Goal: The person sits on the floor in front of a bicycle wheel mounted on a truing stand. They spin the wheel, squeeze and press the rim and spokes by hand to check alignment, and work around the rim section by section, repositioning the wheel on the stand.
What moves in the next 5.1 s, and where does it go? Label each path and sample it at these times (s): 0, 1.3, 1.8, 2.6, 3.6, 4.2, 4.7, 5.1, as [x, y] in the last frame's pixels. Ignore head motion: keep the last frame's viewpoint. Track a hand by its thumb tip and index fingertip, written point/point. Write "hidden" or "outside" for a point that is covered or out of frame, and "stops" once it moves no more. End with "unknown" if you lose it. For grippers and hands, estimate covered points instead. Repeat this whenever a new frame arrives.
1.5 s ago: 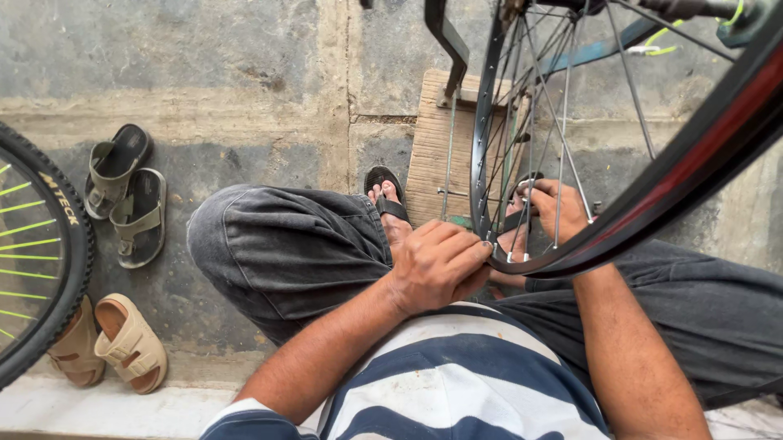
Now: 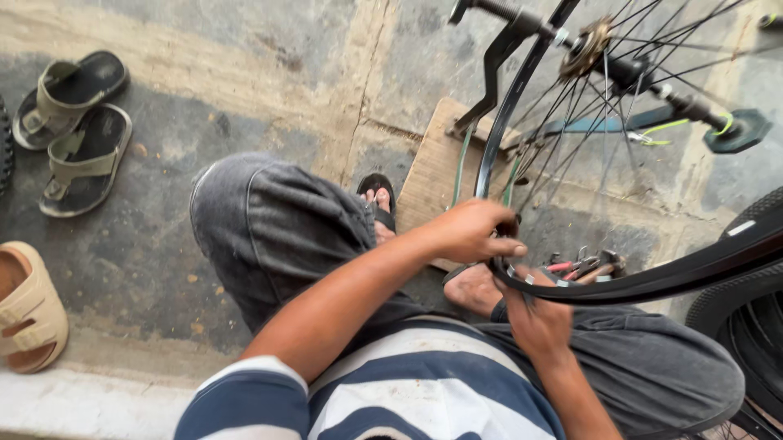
small silver spoke wrench: [499, 240] [518, 248] [532, 252] [515, 250] [502, 225] [505, 243] [501, 232] [507, 236]
left hand: [518, 245]/[516, 231] [528, 265]/[531, 243] [526, 253]/[555, 242] [510, 249]/[531, 244] [515, 240]/[499, 219] [511, 249]/[515, 236] [505, 243]/[505, 219] [523, 248]/[505, 224]
right hand: [503, 274]/[511, 266] [521, 284]/[529, 274] [543, 289]/[559, 270] [562, 288]/[567, 277] [516, 277]/[521, 265] [543, 283]/[554, 272] [566, 284]/[576, 267] [506, 273]/[515, 261]

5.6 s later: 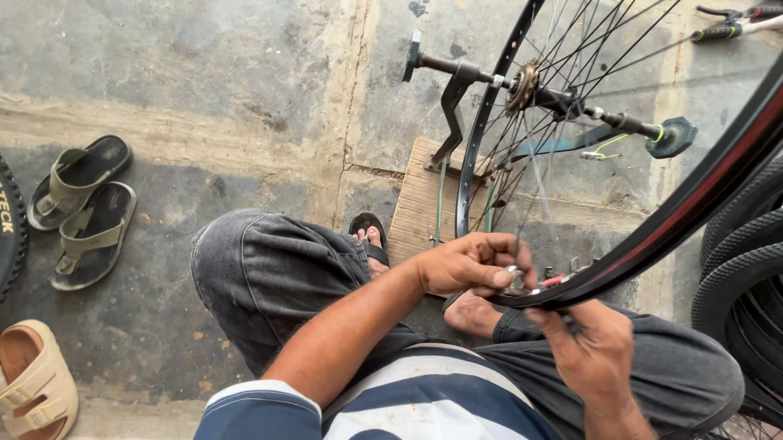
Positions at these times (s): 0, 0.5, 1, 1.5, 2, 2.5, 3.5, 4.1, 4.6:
black bicycle wheel with red rim tape: [560, 103] [564, 103] [568, 104] [564, 103] [549, 102] [550, 98] [594, 97] [552, 98] [549, 105]
small silver spoke wrench: [514, 277] [484, 266] [480, 257] [484, 254] [474, 260] [479, 261] hidden [506, 251] [490, 261]
left hand: [506, 279]/[525, 268] [476, 228]/[475, 214] [486, 239]/[485, 228] [494, 252]/[475, 236] [488, 270]/[477, 257] [472, 260]/[489, 248] [542, 268]/[535, 243] [465, 300]/[470, 277] [467, 305]/[472, 281]
right hand: [534, 310]/[539, 295] [491, 278]/[484, 251] [477, 260]/[474, 238] [479, 294]/[487, 281] [488, 298]/[491, 279] [487, 288]/[486, 261] [503, 237]/[505, 223] [506, 244]/[504, 238] [486, 257]/[479, 256]

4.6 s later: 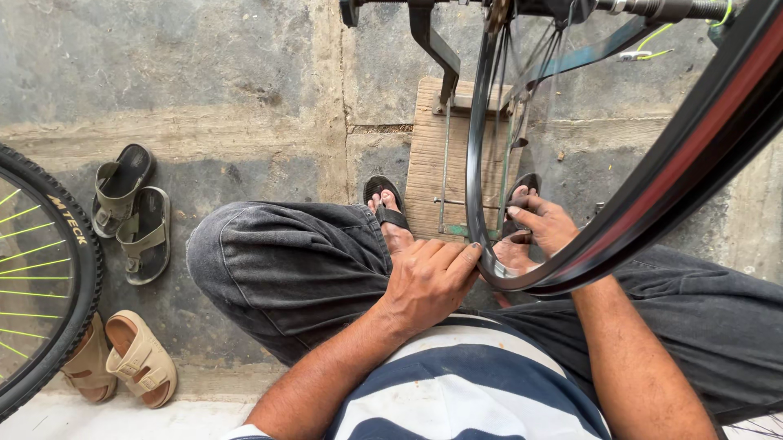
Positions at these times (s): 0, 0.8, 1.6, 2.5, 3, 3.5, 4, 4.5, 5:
black bicycle wheel with red rim tape: [551, 12] [549, 15] [557, 10] outside outside outside outside outside outside
small silver spoke wrench: [517, 210] [516, 219] [533, 204] [505, 212] [516, 216] [509, 230] [491, 221] [488, 211] [508, 229]
left hand: [476, 272]/[477, 247] [477, 273]/[479, 247] [485, 171]/[476, 156] [521, 187]/[503, 146] [519, 222]/[511, 204] [499, 230]/[519, 221] [500, 225]/[501, 205] [483, 213]/[483, 192] [504, 179]/[503, 164]
right hand: [512, 207]/[505, 206] [511, 205]/[502, 206] [533, 196]/[528, 186] [505, 222]/[511, 205] [510, 254]/[521, 240] [519, 264]/[525, 252] [500, 264]/[503, 239] [491, 222]/[490, 207] [513, 236]/[505, 210]

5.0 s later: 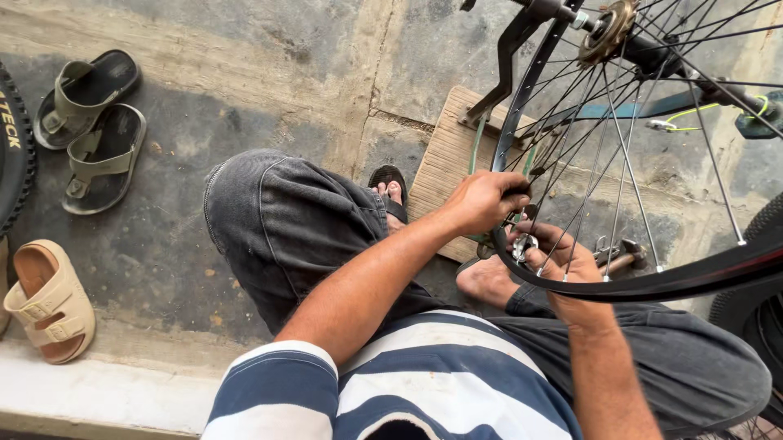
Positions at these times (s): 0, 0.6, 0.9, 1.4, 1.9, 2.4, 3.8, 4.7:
black bicycle wheel with red rim tape: [648, 56] [649, 56] [646, 56] [646, 55] [631, 52] [632, 51] [647, 57] [640, 44]
small silver spoke wrench: [522, 247] [516, 226] [522, 241] hidden hidden hidden [515, 233] [526, 233]
left hand: [525, 201]/[524, 187] [527, 207]/[526, 197] [521, 235]/[520, 214] [532, 221]/[511, 206] [518, 225]/[504, 201] [518, 236]/[512, 214] [516, 242]/[534, 227] [516, 232]/[538, 222]
right hand: [528, 254]/[523, 229] [513, 231]/[514, 212] [517, 248]/[521, 232] [509, 259]/[512, 251] [495, 248]/[508, 225] [504, 254]/[516, 235] [563, 282]/[576, 268] [545, 260]/[552, 242]

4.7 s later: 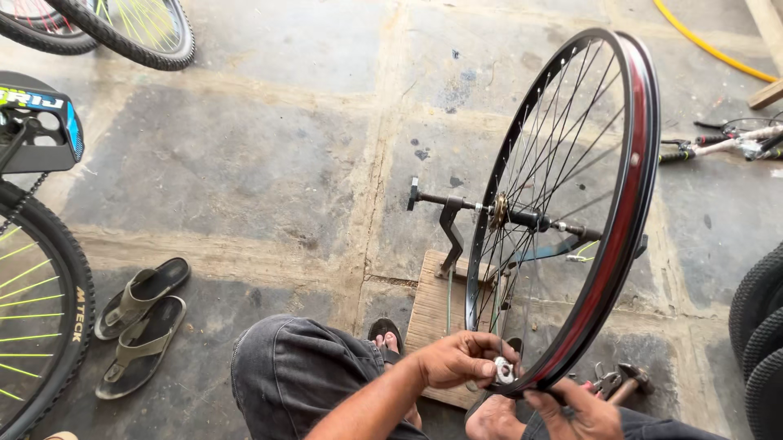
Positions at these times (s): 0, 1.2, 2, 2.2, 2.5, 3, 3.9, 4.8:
small silver spoke wrench: [503, 369] hidden [495, 371] [496, 367] [513, 384] [498, 380] [494, 372] [495, 371]
left hand: [493, 369]/[511, 358] [482, 344]/[480, 337] [512, 379]/[500, 361] [512, 379]/[501, 359] [503, 391]/[529, 380] [489, 339]/[485, 330] [496, 363]/[502, 352] [518, 385]/[504, 372]
right hand: [532, 395]/[532, 376] [504, 404]/[504, 394] [502, 406]/[505, 394] [502, 406]/[505, 395] [538, 416]/[543, 398] [509, 387]/[501, 366] [498, 374]/[498, 360] [502, 406]/[507, 399]

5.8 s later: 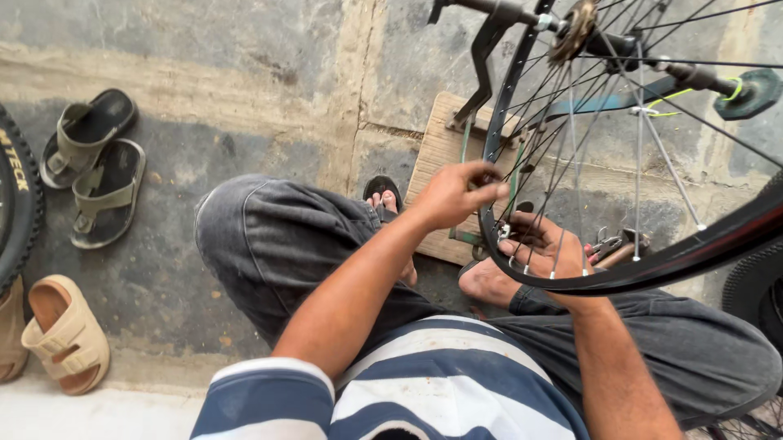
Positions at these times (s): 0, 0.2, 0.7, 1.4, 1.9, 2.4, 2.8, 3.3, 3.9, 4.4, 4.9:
black bicycle wheel with red rim tape: [618, 49] [621, 49] [626, 51] [619, 48] [614, 46] [640, 36] [596, 40] [567, 33] [707, 22] [631, 45] [608, 45]
small silver spoke wrench: [505, 232] [532, 222] [506, 220] [534, 254] [512, 232] [539, 228] [490, 224] hidden hidden hidden [513, 238]
left hand: [506, 202]/[503, 186] [509, 194]/[508, 177] [509, 224]/[510, 203] [520, 253]/[541, 247] [529, 240]/[524, 220] [526, 226]/[548, 207] [497, 235]/[501, 217] [480, 194]/[486, 171] [591, 214]/[576, 182] [510, 277]/[515, 259] [493, 276]/[495, 260]
right hand: [510, 244]/[511, 219] [521, 231]/[527, 208] [505, 233]/[508, 208] [553, 288]/[563, 276] [519, 270]/[528, 250] [563, 248]/[571, 238] [508, 254]/[504, 230] [495, 197]/[490, 188] [481, 193]/[485, 186] [551, 224]/[547, 217] [521, 226]/[513, 222]

